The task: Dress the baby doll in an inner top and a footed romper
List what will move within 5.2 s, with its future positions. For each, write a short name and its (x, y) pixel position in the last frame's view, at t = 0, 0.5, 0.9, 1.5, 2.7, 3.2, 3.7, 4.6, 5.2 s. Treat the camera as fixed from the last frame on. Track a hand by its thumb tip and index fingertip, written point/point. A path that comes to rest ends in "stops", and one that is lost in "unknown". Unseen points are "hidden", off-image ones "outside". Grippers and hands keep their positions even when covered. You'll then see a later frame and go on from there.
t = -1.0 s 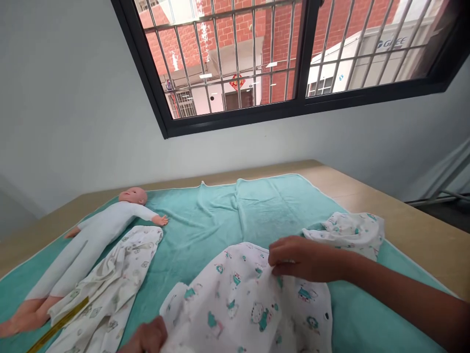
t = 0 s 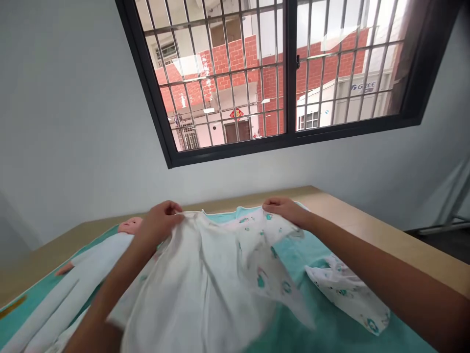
white baby top with teal print: (213, 270) (231, 249) (231, 250) (238, 253) (228, 249) (228, 249) (228, 249) (228, 249) (211, 261)
baby doll with white cloth body: (88, 265) (88, 265) (88, 265) (88, 265) hidden (96, 257) (138, 232) (244, 238) (241, 249)
left hand: (178, 219)/(176, 215) (203, 242)/(198, 243) (197, 238)/(197, 240) (205, 249)/(207, 244) unknown
right hand: (265, 206)/(267, 212) (248, 244)/(251, 237) (254, 245)/(254, 247) (270, 230)/(262, 225) (172, 229)/(168, 234) (127, 236)/(130, 236) (173, 219)/(166, 214) (261, 223)/(245, 221) (226, 228)/(219, 218)

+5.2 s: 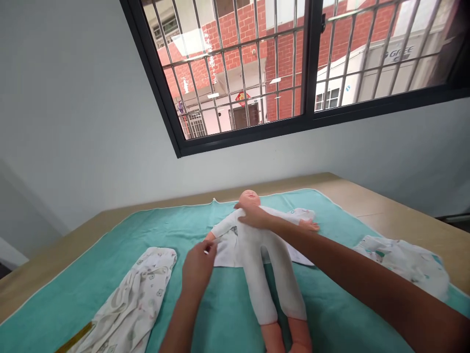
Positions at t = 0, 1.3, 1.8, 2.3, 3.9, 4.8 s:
white baby top with teal print: (228, 251) (236, 244) (216, 240) (238, 249) (243, 240) (242, 246)
baby doll with white cloth body: (258, 240) (269, 243) (268, 246) (266, 248) hidden (268, 250)
left hand: (216, 249)/(217, 252) (209, 228)/(205, 234) (239, 233)/(241, 231) (224, 221)/(221, 222) (223, 228)/(223, 223) (225, 221)/(229, 224)
right hand: (242, 219)/(234, 209) (225, 234)/(228, 227) unknown

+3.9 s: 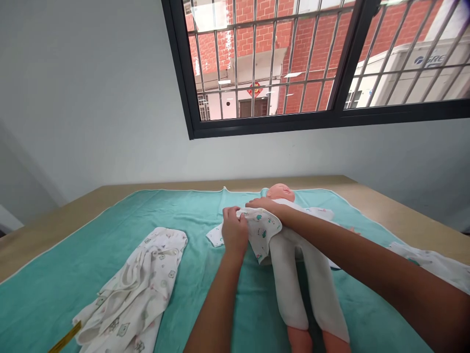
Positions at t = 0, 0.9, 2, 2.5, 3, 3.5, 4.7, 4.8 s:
white baby top with teal print: (258, 230) (260, 236) (269, 224) (260, 203) (268, 222) (277, 230) (271, 229) (267, 227)
baby doll with white cloth body: hidden (290, 244) (292, 236) (292, 236) (289, 232) (293, 234) (279, 238) (279, 239)
left hand: (243, 215)/(243, 210) (244, 209)/(247, 212) (264, 206)/(265, 207) (275, 214)/(267, 214) (268, 210)/(265, 214) (277, 212)/(272, 218) (271, 204)/(269, 213) (255, 200)/(253, 208)

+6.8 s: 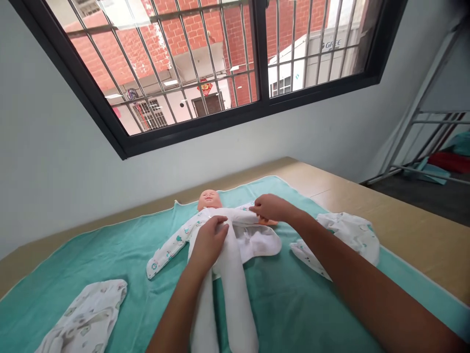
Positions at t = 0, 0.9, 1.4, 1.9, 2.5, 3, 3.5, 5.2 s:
white baby top with teal print: (250, 238) (239, 239) (242, 224) (242, 220) (245, 227) (221, 212) (217, 226) (208, 236)
baby doll with white cloth body: (222, 250) (205, 254) (204, 259) (196, 247) (205, 251) (203, 251) (204, 248) (210, 258)
left hand: (224, 223)/(228, 217) (231, 210)/(234, 208) (225, 213)/(229, 213) (215, 208)/(216, 207) (235, 208)/(231, 205) (215, 203)/(215, 203) (214, 207)/(210, 209) (181, 250)/(181, 245)
right hand: (250, 210)/(260, 216) (245, 227)/(245, 218) (259, 191)/(261, 195) (260, 188)/(264, 193) (248, 191)/(244, 193) (217, 249)/(202, 231) (213, 260)/(199, 261) unknown

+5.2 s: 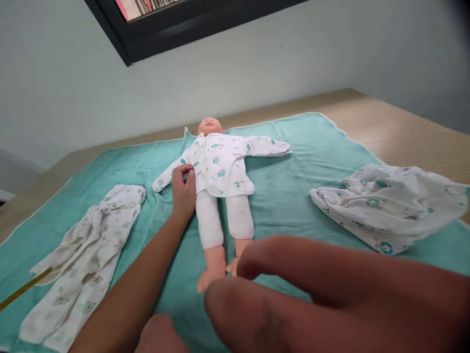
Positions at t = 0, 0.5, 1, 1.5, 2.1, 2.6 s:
white baby top with teal print: (219, 165) (217, 163) (214, 166) (210, 167) (207, 166) (247, 170)
left hand: (189, 172)/(190, 168) (188, 172)/(189, 169) (196, 199)/(199, 196) (182, 205)/(182, 212) (174, 186)/(177, 196) (166, 190)/(168, 180)

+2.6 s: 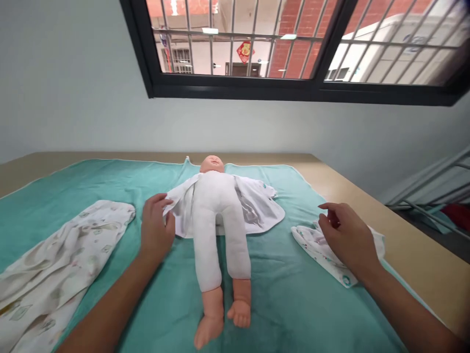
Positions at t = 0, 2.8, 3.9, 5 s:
white baby top with teal print: (246, 206) (263, 216) stops
white baby pants with teal print: (327, 250) outside (246, 301) (242, 329)

